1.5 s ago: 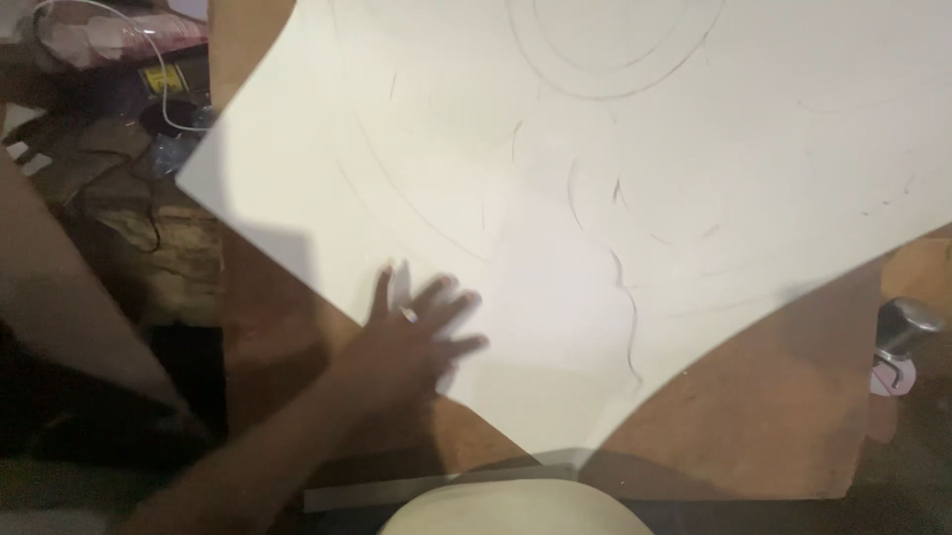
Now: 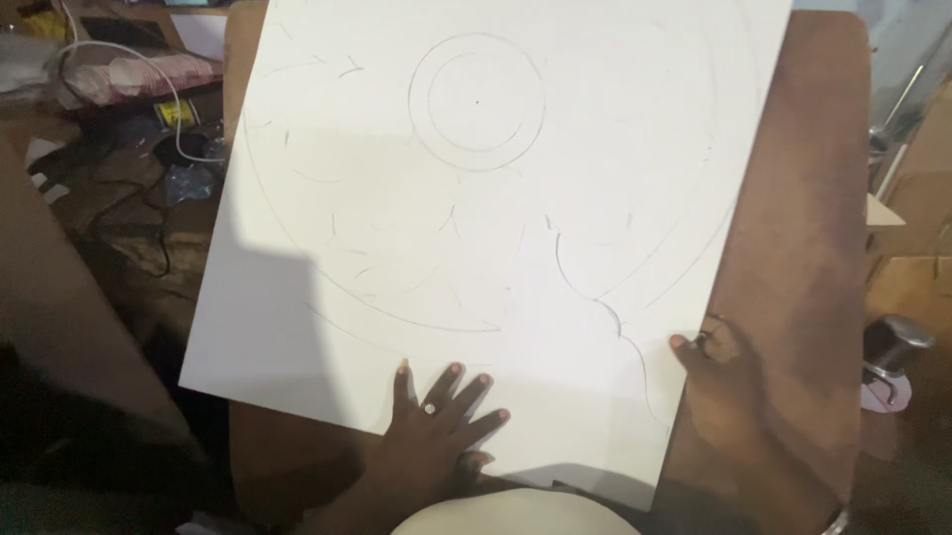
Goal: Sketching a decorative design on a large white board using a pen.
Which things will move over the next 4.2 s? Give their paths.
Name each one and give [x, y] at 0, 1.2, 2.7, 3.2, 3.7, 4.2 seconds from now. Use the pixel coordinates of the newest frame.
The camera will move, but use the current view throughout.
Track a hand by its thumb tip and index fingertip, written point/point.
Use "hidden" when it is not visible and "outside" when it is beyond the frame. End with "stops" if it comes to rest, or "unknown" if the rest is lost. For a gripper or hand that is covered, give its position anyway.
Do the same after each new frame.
large white board: [483, 208] [551, 279] stops
scalloped paper template: [568, 364] [587, 225] [593, 242] stops
red and black pencil: [705, 339] [780, 333] [579, 397] [579, 399] [577, 397] [598, 404]
left hand: [485, 464]/[502, 411] [550, 337]/[546, 278] [542, 328]/[547, 287] [542, 330]/[547, 289] [543, 331]/[547, 291] [550, 341]/[551, 295]
right hand: [678, 338]/[678, 323] [763, 332]/[759, 322] [565, 393]/[562, 386] [563, 393]/[561, 385] [564, 392]/[561, 386] [584, 398]/[582, 389]

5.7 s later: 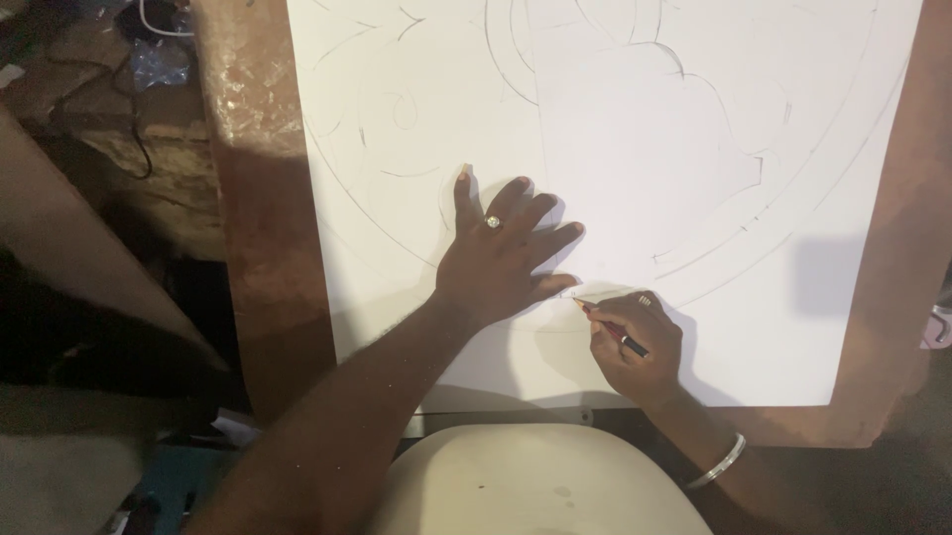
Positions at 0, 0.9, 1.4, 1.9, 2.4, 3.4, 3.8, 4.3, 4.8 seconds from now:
scalloped paper template: [632, 174] [632, 172] [631, 175] [639, 174] [639, 173] [639, 172] [639, 171] [625, 150] [613, 124]
left hand: [574, 285]/[573, 227] [572, 285]/[572, 226] [571, 286]/[573, 228] [581, 285]/[580, 227] [582, 285]/[581, 226] [581, 285]/[581, 224] [581, 284]/[581, 224] [576, 267]/[573, 210] [572, 255]/[564, 197]

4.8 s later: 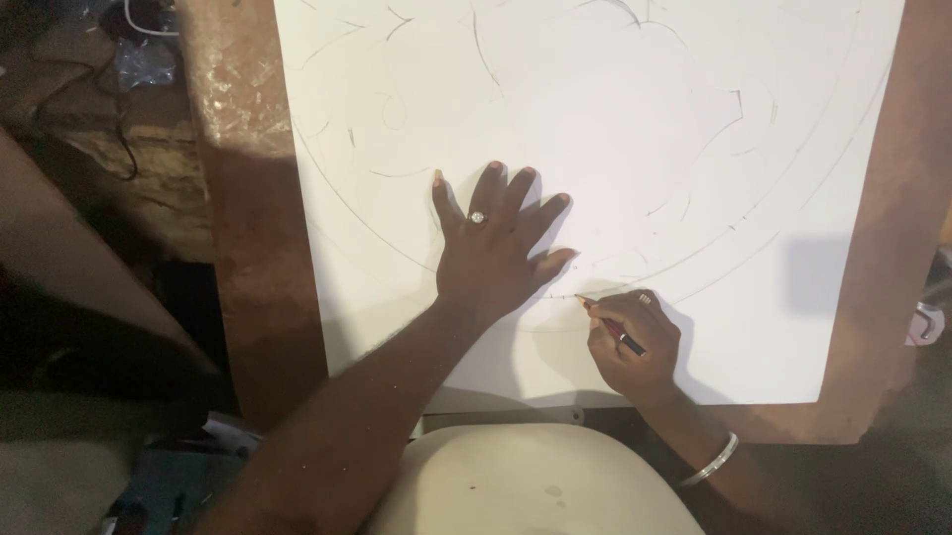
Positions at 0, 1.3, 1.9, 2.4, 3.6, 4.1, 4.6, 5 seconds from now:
large white board: [576, 186] [576, 186] [576, 186] [576, 186] hidden [563, 140] [570, 151] [580, 137]
scalloped paper template: [608, 126] [609, 127] [608, 126] [565, 106] [498, 70] [520, 87] [547, 132] [572, 117]
red and black pencil: [611, 327] [613, 324] [633, 326] hidden hidden hidden hidden [850, 331]
left hand: [567, 257]/[560, 198] [568, 257]/[561, 199] [564, 258]/[558, 199] [533, 246]/[522, 190] [498, 196]/[482, 137] [505, 216]/[494, 158] [523, 250]/[518, 194] [529, 239]/[530, 177]
right hand: [596, 319]/[597, 310] [601, 315]/[600, 304] [613, 316]/[608, 305] [788, 392]/[816, 388] unknown

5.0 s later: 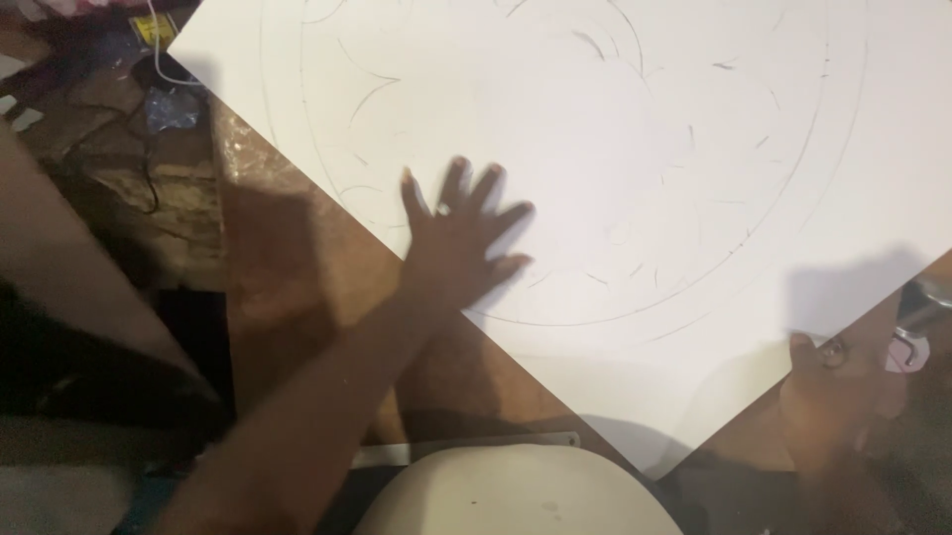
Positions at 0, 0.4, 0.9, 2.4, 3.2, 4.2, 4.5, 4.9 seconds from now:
scalloped paper template: [565, 153] [603, 201] [611, 200] [613, 195] [612, 194] [623, 210] stops
red and black pencil: [833, 354] [858, 361] [608, 357] [595, 349] [593, 345] [605, 349] stops
left hand: [526, 264]/[527, 207] [556, 303]/[559, 250] [562, 301]/[563, 248] [561, 276]/[552, 218] [562, 278]/[553, 219] [565, 284]/[561, 226] stops
right hand: [796, 334]/[847, 303] [811, 345]/[840, 339] [599, 356]/[587, 339] [582, 343]/[582, 337] [581, 342]/[580, 331] [593, 343]/[592, 334] stops

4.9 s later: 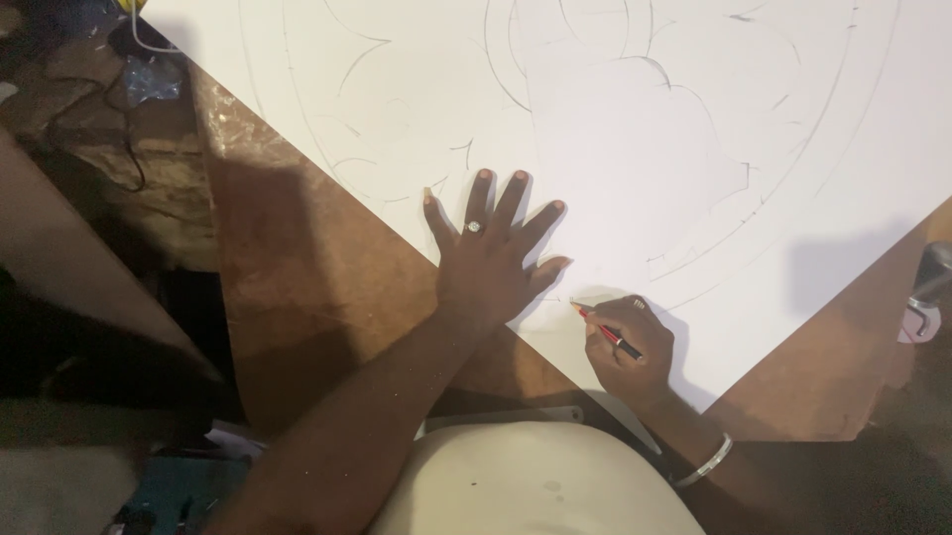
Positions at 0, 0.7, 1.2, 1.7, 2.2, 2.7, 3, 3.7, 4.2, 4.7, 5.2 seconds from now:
right hand: [593, 326]/[593, 315] [595, 324]/[594, 316] [595, 323]/[596, 314] [595, 325]/[596, 315] [594, 326]/[594, 317] [600, 326]/[600, 317] stops

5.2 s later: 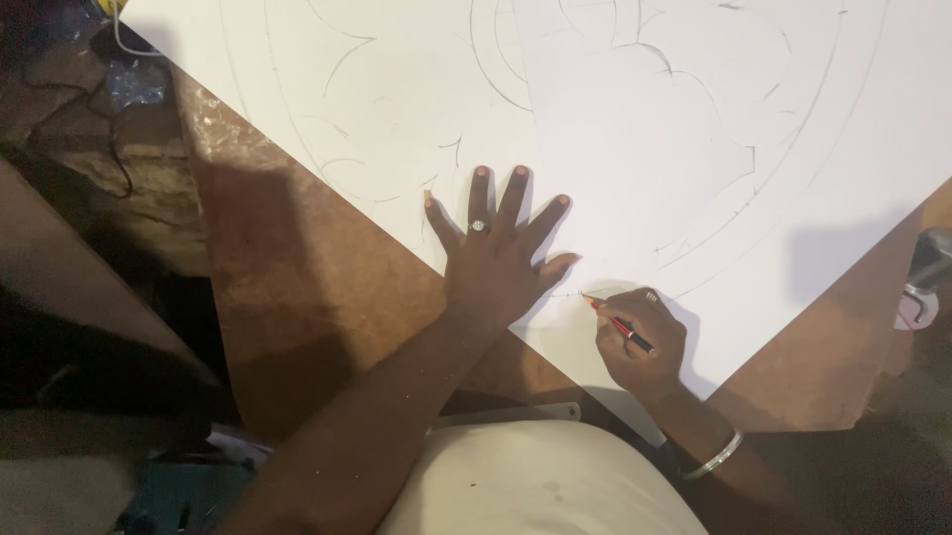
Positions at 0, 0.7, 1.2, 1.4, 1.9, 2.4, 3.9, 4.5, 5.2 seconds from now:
scalloped paper template: [626, 169] [627, 170] [626, 169] [626, 169] [625, 170] [628, 172] [599, 111] stops
red and black pencil: [619, 324] [617, 323] [617, 323] [617, 323] [618, 324] [621, 325] [616, 322] [617, 322] [769, 370]
left hand: [570, 259]/[564, 196] [570, 262]/[564, 199] [570, 260]/[563, 198] [571, 260]/[564, 197] [561, 249]/[544, 188] [576, 283]/[566, 201] [557, 237]/[536, 155] stops
right hand: [603, 317]/[605, 308] [605, 318]/[605, 309] [605, 319]/[604, 308] [604, 320]/[604, 308] [604, 319]/[605, 311] [606, 319]/[606, 310] [602, 313]/[603, 303] [603, 313]/[604, 303] [749, 350]/[749, 345]

